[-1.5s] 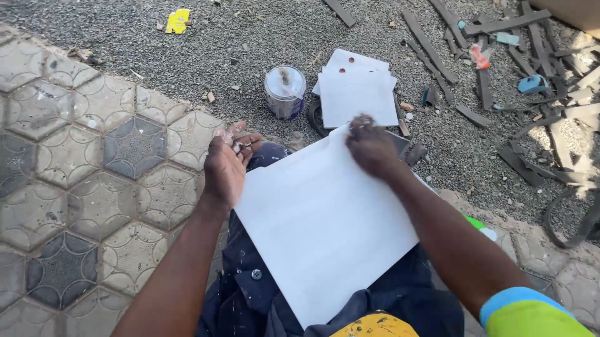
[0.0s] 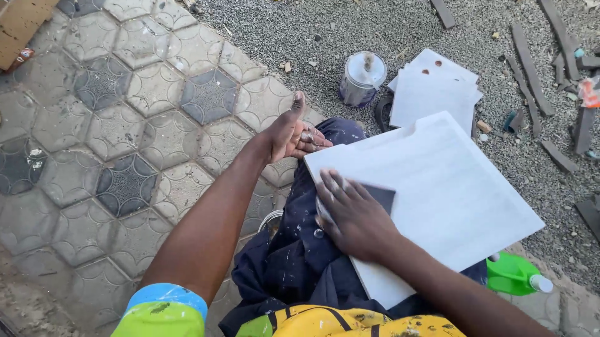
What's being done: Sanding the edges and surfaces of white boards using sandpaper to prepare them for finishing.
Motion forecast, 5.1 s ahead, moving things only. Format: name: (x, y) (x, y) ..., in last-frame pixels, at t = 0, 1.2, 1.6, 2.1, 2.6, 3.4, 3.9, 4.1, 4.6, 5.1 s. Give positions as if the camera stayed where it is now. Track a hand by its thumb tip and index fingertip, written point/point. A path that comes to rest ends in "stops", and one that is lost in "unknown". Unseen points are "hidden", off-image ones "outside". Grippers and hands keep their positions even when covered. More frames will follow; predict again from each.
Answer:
white board with notched edge: (422, 201) (402, 198) (401, 191) (403, 207) (407, 206) (409, 207) (411, 205) (414, 204) (427, 198) (413, 192)
dark folded sandpaper: (373, 199) (475, 202) (555, 224) (526, 197) (449, 152) (437, 146) (428, 142) (480, 134) (358, 169) (466, 139)
left hand: (294, 88)/(324, 138) (339, 134)/(323, 138) (373, 141)/(354, 133) (386, 137)/(370, 148) (385, 129)/(371, 147) (362, 119)/(366, 128) (381, 164)/(363, 139) (367, 197)/(329, 157) (304, 113)/(292, 109) (371, 139)/(358, 134)
right hand: (316, 220)/(317, 184) (423, 196)/(417, 190) (501, 194)/(498, 189) (463, 168)/(481, 154) (404, 147)/(404, 136) (483, 130)/(495, 116) (384, 159)/(377, 138) (427, 126)/(434, 107) (309, 202)/(306, 172) (454, 143)/(473, 127)

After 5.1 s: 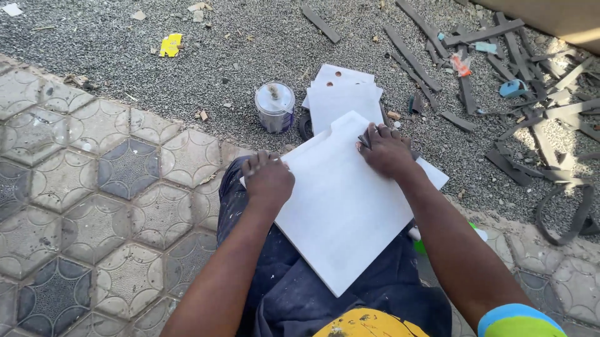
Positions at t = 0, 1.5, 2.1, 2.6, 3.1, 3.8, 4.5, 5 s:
white board with notched edge: (339, 199) (325, 163) (295, 153) (332, 155) (322, 182) stops
dark folded sandpaper: (367, 138) (447, 109) (439, 89) (438, 172) (407, 221) (415, 205) (418, 192) (397, 247)
left hand: (285, 165)/(274, 163) (344, 109)/(331, 99) (178, 103)/(196, 109) (442, 63)/(379, 54) (421, 141)/(398, 125) (382, 162)/(352, 142) stops
right hand: (358, 144)/(370, 125) (412, 130)/(392, 109) (414, 115)/(392, 81) (455, 183)/(460, 171) (395, 210)/(395, 206) (389, 185)/(393, 188) (395, 172)/(412, 179) (369, 214)/(384, 218)

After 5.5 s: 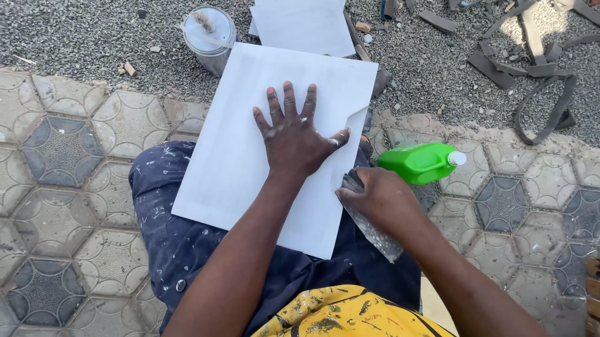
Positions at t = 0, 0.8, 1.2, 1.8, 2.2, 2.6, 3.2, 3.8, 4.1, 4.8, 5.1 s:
dark folded sandpaper: (369, 220) (368, 182) (424, 136) (421, 115) (418, 113) (430, 104) (357, 164) (364, 201) (358, 210) (361, 193) (362, 164)
left hand: (349, 131)/(312, 88) (346, 120)/(311, 88) (344, 119)/(310, 87) (344, 119)/(311, 88) (343, 119)/(311, 89) (343, 120)/(312, 91) (353, 133)/(315, 89) (348, 132)/(313, 87) (346, 133)/(312, 87) (345, 121)/(310, 89) (342, 118)/(310, 88)
right hand: (335, 193)/(354, 191) (343, 157)/(353, 155) (361, 137)/(360, 136) (370, 127)/(365, 126) (361, 131)/(357, 131) (374, 122)/(374, 119) (350, 161)/(354, 161) (331, 170)/(354, 180) (328, 172)/(344, 177) (323, 172)/(346, 158) (337, 138)/(351, 141)

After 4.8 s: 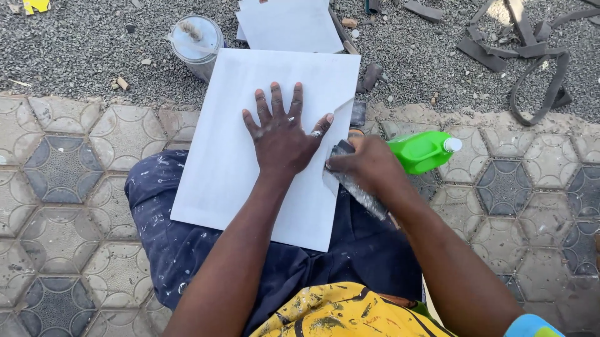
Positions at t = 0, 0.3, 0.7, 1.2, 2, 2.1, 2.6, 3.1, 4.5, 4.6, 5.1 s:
white board with notched edge: (267, 150) (268, 147) (270, 149) (266, 151) (267, 151) (269, 147) (265, 116) (239, 46) (288, 180) (296, 185) (262, 195)
dark folded sandpaper: (356, 185) (355, 156) (356, 139) (363, 110) (356, 124) (385, 144) (323, 99) (278, 42) (302, 201) (312, 202) (305, 218)
left hand: (333, 115)/(298, 87) (331, 113)/(297, 86) (330, 113)/(296, 86) (330, 112)/(298, 86) (326, 110)/(300, 85) (327, 107)/(300, 82) (286, 61)/(261, 41) (188, 52)/outside (271, 248)/(240, 232) (275, 257)/(249, 250) (272, 255)/(246, 250)
right hand: (316, 168)/(339, 153) (327, 133)/(342, 135) (339, 105)/(352, 112) (357, 113)/(367, 97) (356, 127)/(359, 127) (362, 112)/(365, 117) (311, 49)/(327, 58) (283, 48)/(293, 20) (305, 196)/(284, 189) (325, 189)/(301, 190) (308, 209)/(270, 202)

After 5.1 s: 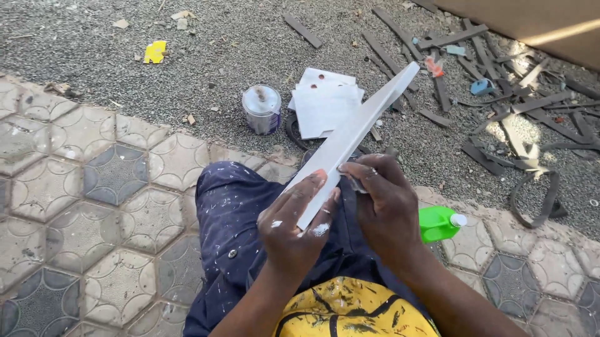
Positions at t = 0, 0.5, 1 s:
white board with notched edge: (345, 145) (335, 148) (358, 147)
left hand: (338, 189)/(326, 178) (345, 184)/(336, 174) (356, 184)/(350, 172)
right hand: (358, 178)/(337, 166) (354, 177)/(349, 165) (369, 177)/(361, 164)

